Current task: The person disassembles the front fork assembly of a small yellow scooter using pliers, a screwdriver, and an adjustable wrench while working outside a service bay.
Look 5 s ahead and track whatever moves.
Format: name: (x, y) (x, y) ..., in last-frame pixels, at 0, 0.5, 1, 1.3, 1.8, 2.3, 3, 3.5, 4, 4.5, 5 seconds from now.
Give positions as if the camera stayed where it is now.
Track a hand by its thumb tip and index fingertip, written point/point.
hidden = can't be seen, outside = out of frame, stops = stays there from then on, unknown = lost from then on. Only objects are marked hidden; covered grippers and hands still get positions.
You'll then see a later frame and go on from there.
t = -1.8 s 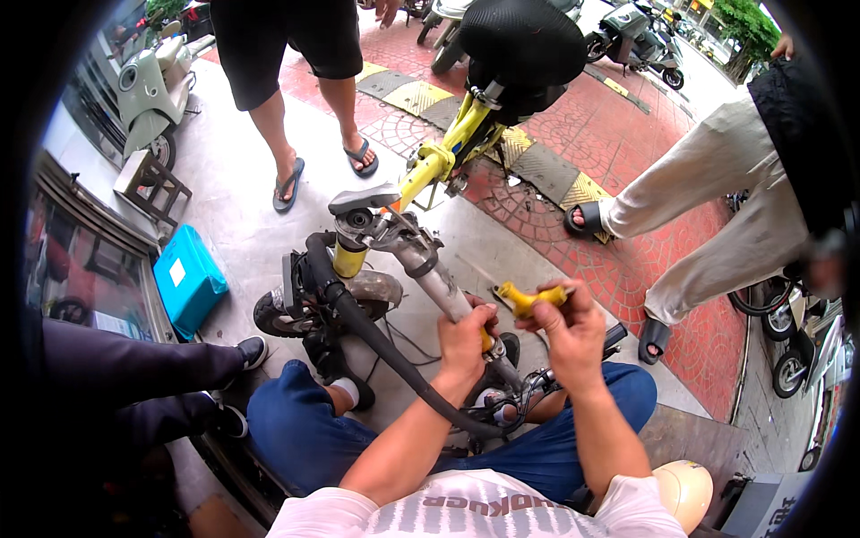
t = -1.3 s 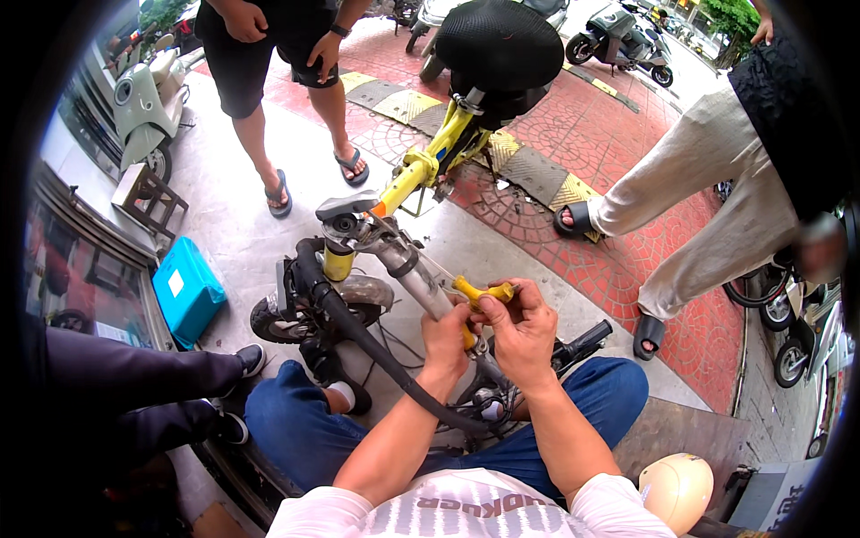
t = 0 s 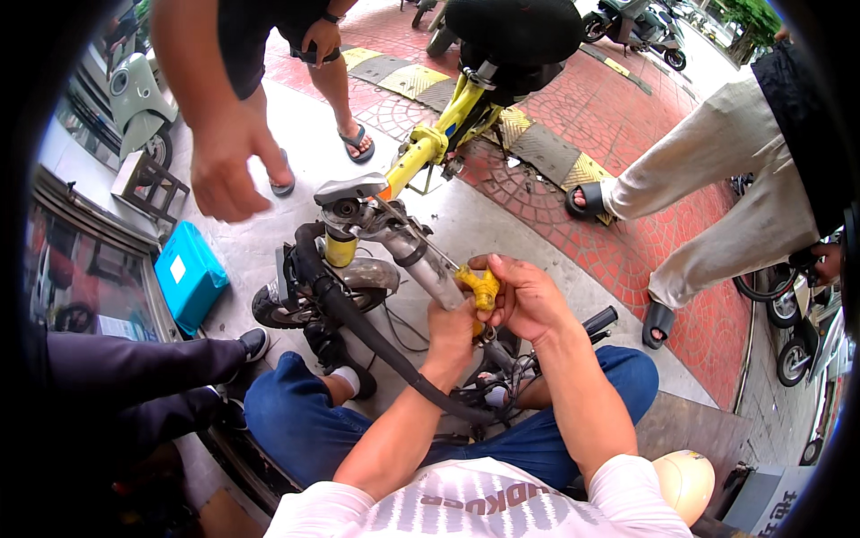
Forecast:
yellow-handled hex wrench: (478, 284) (471, 291) (470, 287) (473, 285) (470, 293) (468, 287) (463, 295) (461, 297) (457, 295) (460, 297) (465, 295)
left hand: (482, 292)/(480, 278) (443, 304)/(471, 268) (424, 295)/(464, 260) (414, 285)/(462, 260) (410, 276)/(465, 272) (401, 278)/(434, 277) (400, 277)/(431, 289) (405, 272)/(434, 286) (405, 272)/(428, 283) (404, 274)/(430, 284) (402, 277)/(437, 282)
right hand: (497, 253)/(476, 267) (470, 309)/(499, 258) (480, 306)/(486, 280) (479, 307)/(486, 284) (478, 314)/(483, 289) (467, 298)/(470, 276) (475, 311)/(450, 287) (459, 326)/(466, 280) (455, 322)/(462, 275) (457, 314)/(464, 282) (466, 313)/(463, 290)

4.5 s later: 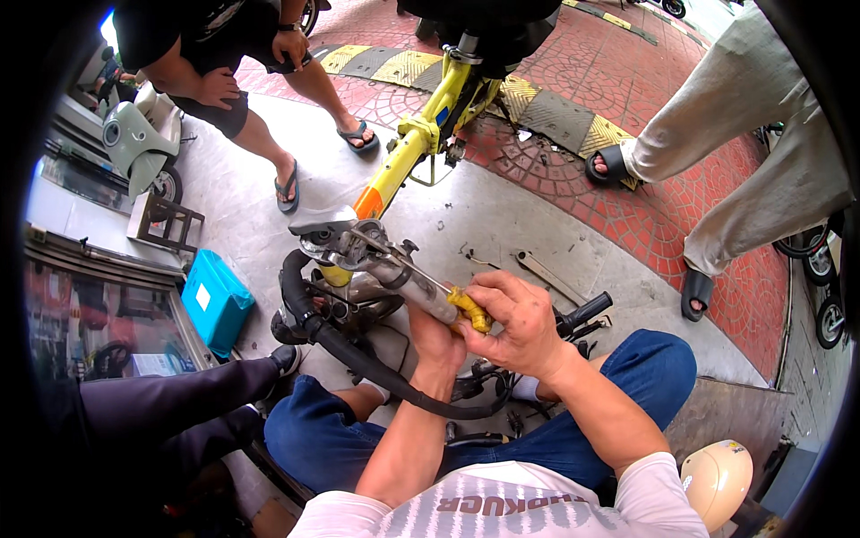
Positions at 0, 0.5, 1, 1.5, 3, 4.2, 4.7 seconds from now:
yellow-handled hex wrench: (466, 307) (472, 303) (463, 295) (477, 282) (465, 303) stops
small yellow folding scooter: (376, 195) (374, 199) (372, 196) (417, 151) (379, 193) (383, 189) (374, 197)
left hand: (411, 282)/(441, 288) (410, 285)/(448, 285) (400, 282)/(433, 269) (426, 264)/(463, 261) (418, 290)/(304, 204) (404, 291)/(339, 186) (386, 302)/(300, 215)
right hand: (466, 324)/(468, 291) (473, 324)/(469, 298) (482, 327)/(464, 284) (496, 307)/(475, 271) (503, 226)/(508, 212) (565, 206)/(581, 196) (561, 210)/(582, 196)

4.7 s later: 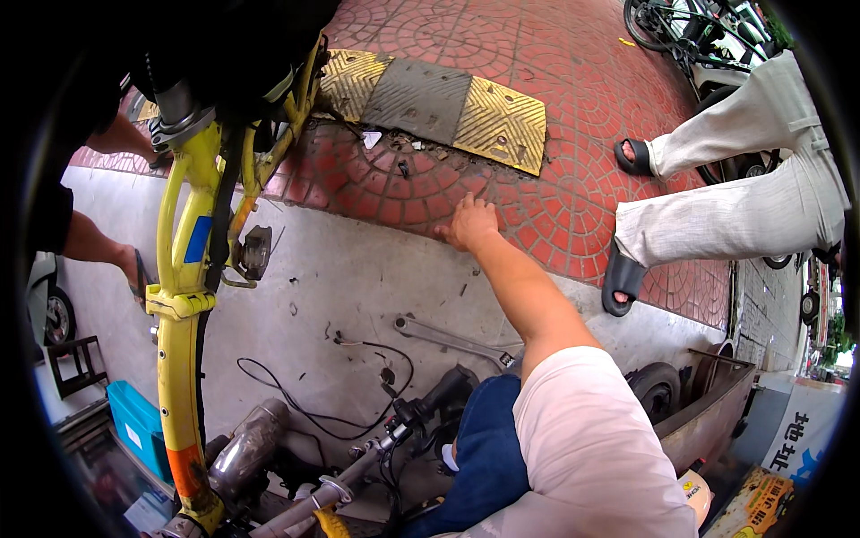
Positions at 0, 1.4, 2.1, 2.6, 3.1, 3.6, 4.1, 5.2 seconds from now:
yellow-handled hex wrench: (331, 525) (331, 525) (349, 528) (357, 528) (358, 533) (364, 530) outside (365, 529)
left hand: outside outside outside outside outside (105, 407)/(72, 340) (123, 248)/(122, 246) (91, 306)/(82, 260)
right hand: (439, 230)/(465, 199) (372, 267)/(384, 242) outside/(333, 499) outside/(360, 503) outside/(368, 510) outside/(385, 516) outside/(372, 528) outside/(360, 518)

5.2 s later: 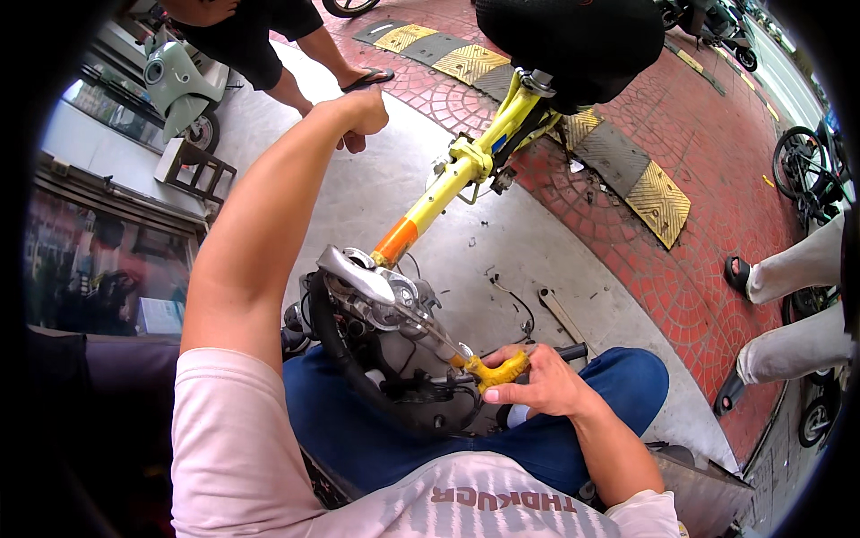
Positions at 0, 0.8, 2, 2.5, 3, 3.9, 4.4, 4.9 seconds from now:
left hand: (370, 117)/(369, 89) (376, 124)/(378, 98) (394, 115)/(399, 88) (388, 112)/(392, 97) (403, 116)/(393, 108) (393, 109)/(386, 96) (399, 117)/(391, 114) (392, 120)/(388, 100)

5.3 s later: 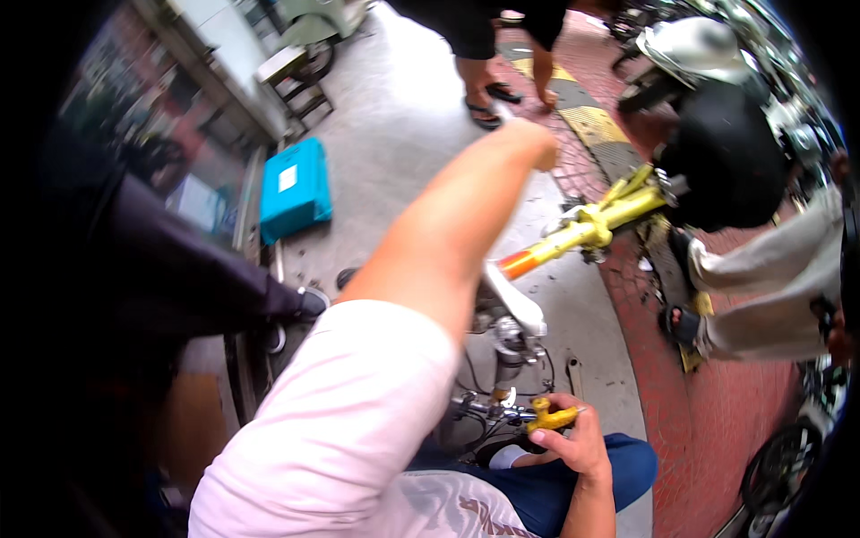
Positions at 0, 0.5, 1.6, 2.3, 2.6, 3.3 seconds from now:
left hand: (542, 165)/(532, 162) (625, 208)/(619, 201) (571, 349)/(571, 332) (503, 103)/(525, 106) (484, 94)/(509, 88) (454, 127)/(493, 128)
right hand: (535, 436)/(539, 405) (568, 419)/(573, 392) (560, 418)/(556, 395) (631, 344)/(635, 330) (600, 355)/(608, 344) (605, 326)/(618, 299)

